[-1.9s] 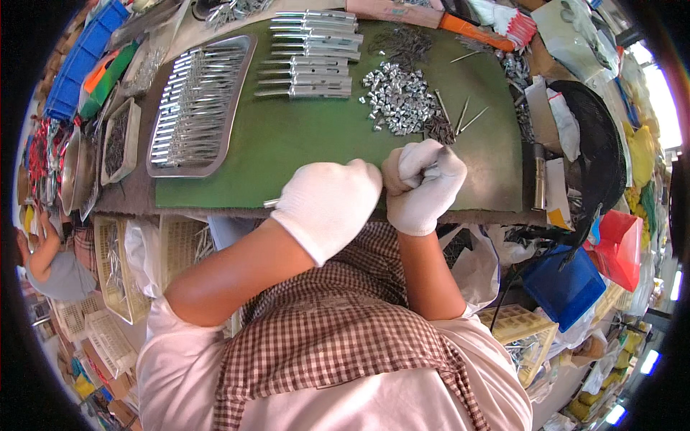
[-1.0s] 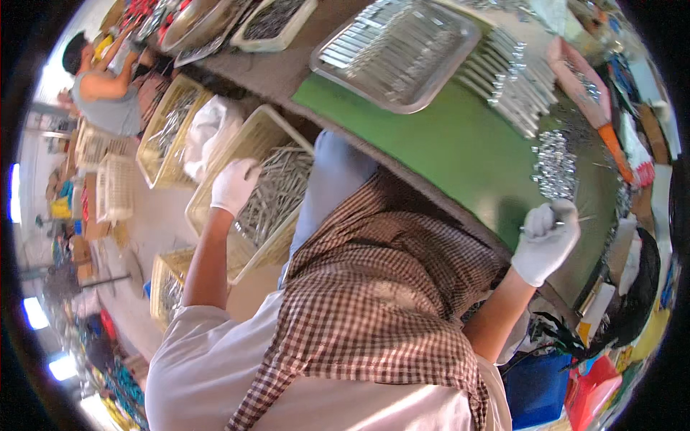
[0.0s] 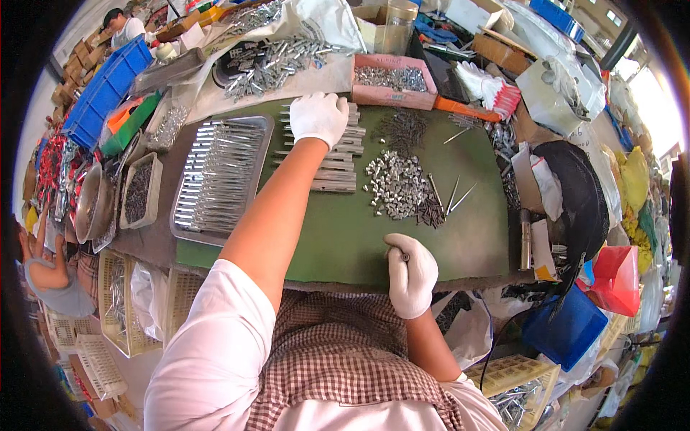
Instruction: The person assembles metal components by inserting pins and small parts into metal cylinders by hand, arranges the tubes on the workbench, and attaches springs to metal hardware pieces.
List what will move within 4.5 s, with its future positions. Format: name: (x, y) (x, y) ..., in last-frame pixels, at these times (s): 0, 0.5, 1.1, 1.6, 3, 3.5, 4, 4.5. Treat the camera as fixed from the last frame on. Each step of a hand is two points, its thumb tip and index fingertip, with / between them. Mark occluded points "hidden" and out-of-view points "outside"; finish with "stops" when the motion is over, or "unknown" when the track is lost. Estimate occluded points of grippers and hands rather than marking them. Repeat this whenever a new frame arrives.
small metal T-handle tool: (399, 254) (393, 254) (376, 114) hidden (424, 238) (406, 251) (410, 260) (428, 223)
silver metal tube with rod: (321, 187) (321, 187) (321, 187) (321, 187) (317, 218) (318, 248) (334, 280) (339, 277)
left hand: (344, 100)/(332, 108) (338, 108)/(325, 118) (339, 110)/(330, 111) (349, 119)/(341, 123) (334, 221)/(325, 208) (337, 249)/(337, 233) (350, 278)/(366, 257) (362, 271)/(368, 261)
right hand: (391, 252)/(391, 241) (385, 251)/(386, 241) (374, 119)/(373, 118) (375, 114)/(372, 112) (418, 241)/(414, 231) (402, 256)/(398, 239) (395, 259)/(389, 260) (418, 222)/(423, 214)

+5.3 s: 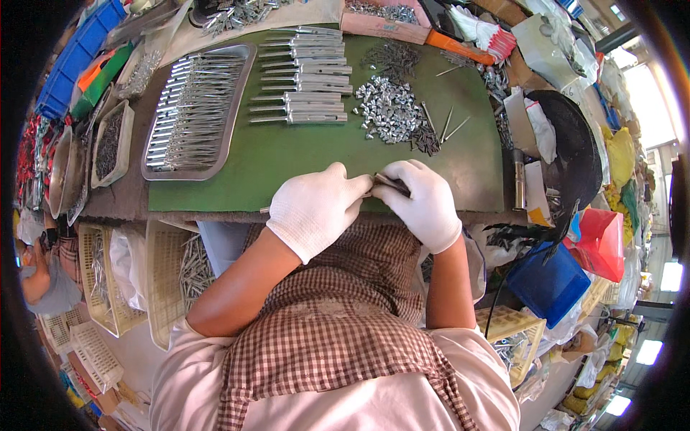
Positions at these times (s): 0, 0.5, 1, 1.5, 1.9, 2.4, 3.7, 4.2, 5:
small metal T-handle tool: (392, 184) (403, 158) (401, 190) (392, 191) (425, 162) (414, 186) (406, 180) (400, 179) (396, 185)
silver metal tube with rod: (304, 119) (304, 119) (304, 119) (304, 119) (304, 119) (304, 119) (304, 150) (331, 178) (324, 195)
left hand: (358, 200)/(362, 187) (359, 201)/(363, 190) (359, 201)/(363, 186) (356, 202)/(366, 185) (356, 202)/(368, 184) (362, 199)/(358, 193) (330, 153)/(324, 143) (354, 195)/(357, 168) (355, 206)/(360, 177)
right hand: (382, 186)/(388, 175) (396, 161)/(402, 154) (390, 190)/(394, 181) (384, 195)/(393, 190) (449, 141)/(418, 166) (432, 161)/(401, 187) (421, 156)/(403, 139) (391, 175)/(375, 172) (389, 181)/(381, 182)

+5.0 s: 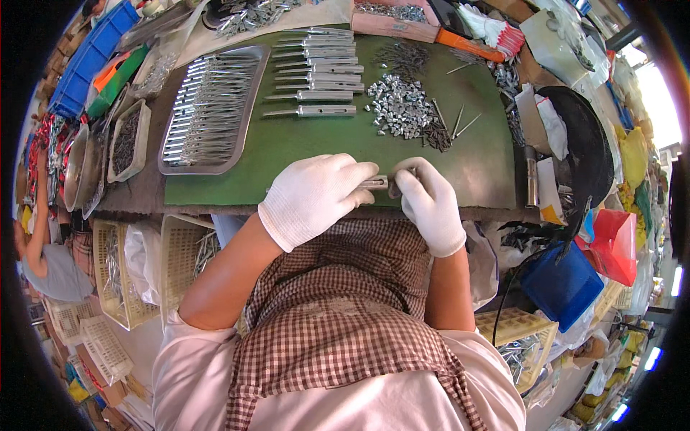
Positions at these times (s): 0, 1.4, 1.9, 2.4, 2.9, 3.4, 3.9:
small metal T-handle tool: (405, 180) (418, 176) (402, 105) (404, 185) (424, 157) (411, 149) (421, 166)
left hand: (365, 200)/(369, 171) (355, 191)/(367, 172) (362, 194)/(369, 182) stops
right hand: (399, 175)/(391, 177) (394, 184)/(396, 170) (397, 111)/(405, 107) (392, 187)/(393, 176) (411, 155)/(411, 146) (408, 154)/(413, 144) (418, 170)/(420, 159)

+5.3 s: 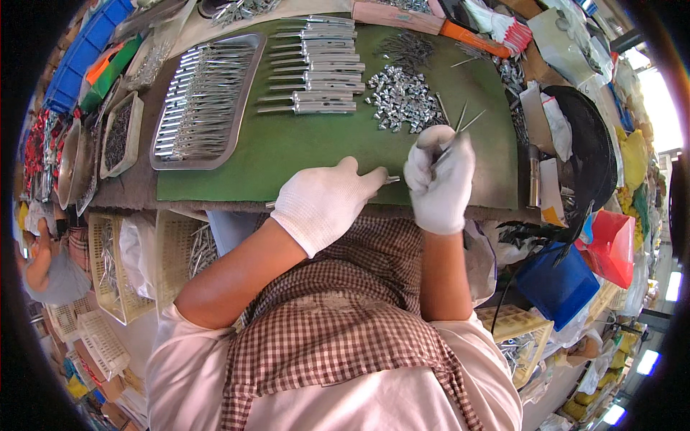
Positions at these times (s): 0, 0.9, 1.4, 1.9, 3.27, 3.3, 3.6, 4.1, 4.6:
small metal T-handle tool: (440, 157) (431, 162) (431, 162) (415, 151) (454, 77) (452, 71) (438, 63) (408, 152) (390, 177)
silver metal tube with rod: (312, 108) (312, 108) (312, 108) (308, 111) (328, 192) stops
left hand: (365, 194)/(377, 175) (368, 188)/(361, 178) (202, 288)/(196, 281) (330, 119)/(328, 105) (348, 195)/(359, 184) (351, 194)/(362, 182) (354, 191)/(363, 178) stops
right hand: (447, 141)/(422, 149) (461, 142)/(430, 171) (452, 139)/(422, 165) (399, 150)/(386, 135) (441, 84)/(440, 80) (440, 77)/(440, 72) (435, 71)/(436, 64) (399, 157)/(404, 146) (385, 182)/(387, 170)

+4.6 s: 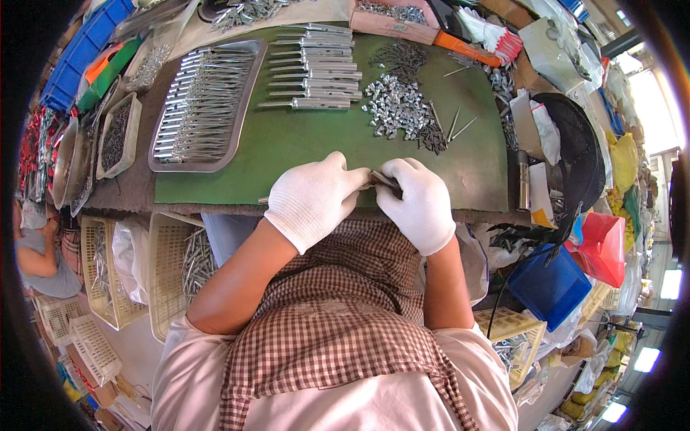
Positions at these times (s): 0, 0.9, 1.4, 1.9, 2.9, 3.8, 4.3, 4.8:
small metal T-handle tool: (386, 181) (403, 134) (408, 145) (393, 188) (423, 161) (428, 169) (402, 152) (386, 163)
silver metal tube with rod: (309, 103) (309, 103) (309, 103) (309, 103) (309, 103) (309, 103) (306, 105) (298, 167)
left hand: (352, 194)/(360, 180) (356, 198)/(362, 185) (356, 198)/(362, 185) (355, 200)/(361, 186) (353, 200)/(366, 182) (209, 278)/(203, 267) (322, 123)/(322, 105) (325, 176)/(327, 156)
right hand: (381, 187)/(383, 175) (397, 139)/(403, 132) (400, 150)/(406, 143) (384, 191)/(389, 184) (451, 141)/(420, 167) (451, 146)/(423, 177) (391, 159)/(380, 143) (385, 157)/(369, 150)

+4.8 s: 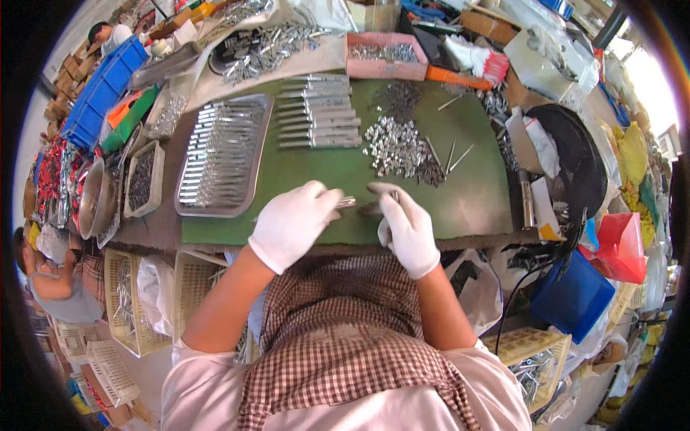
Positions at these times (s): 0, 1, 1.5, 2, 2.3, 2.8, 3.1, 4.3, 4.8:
small metal T-handle tool: (388, 201) (405, 215) (420, 106) (423, 153) (405, 195) (406, 199) (409, 194) (424, 198) (434, 191)
silver metal tube with rod: (309, 210) (336, 231) (342, 230) (342, 230) (349, 221) (350, 219) (354, 215) (361, 212) (364, 211)
left hand: (334, 217)/(335, 199) (357, 233)/(367, 217) (365, 231)/(370, 220) (366, 232)/(373, 219) (376, 227)/(386, 216) (377, 225)/(385, 218) (384, 218)/(391, 211) (392, 215)/(395, 206) (394, 212)/(397, 204)
right hand: (387, 196)/(373, 190) (395, 204)/(397, 226) (419, 110)/(423, 110) (415, 160)/(414, 142) (399, 204)/(396, 179) (402, 206)/(398, 184) (407, 203)/(403, 180) (413, 199)/(417, 190) (423, 194)/(426, 190)

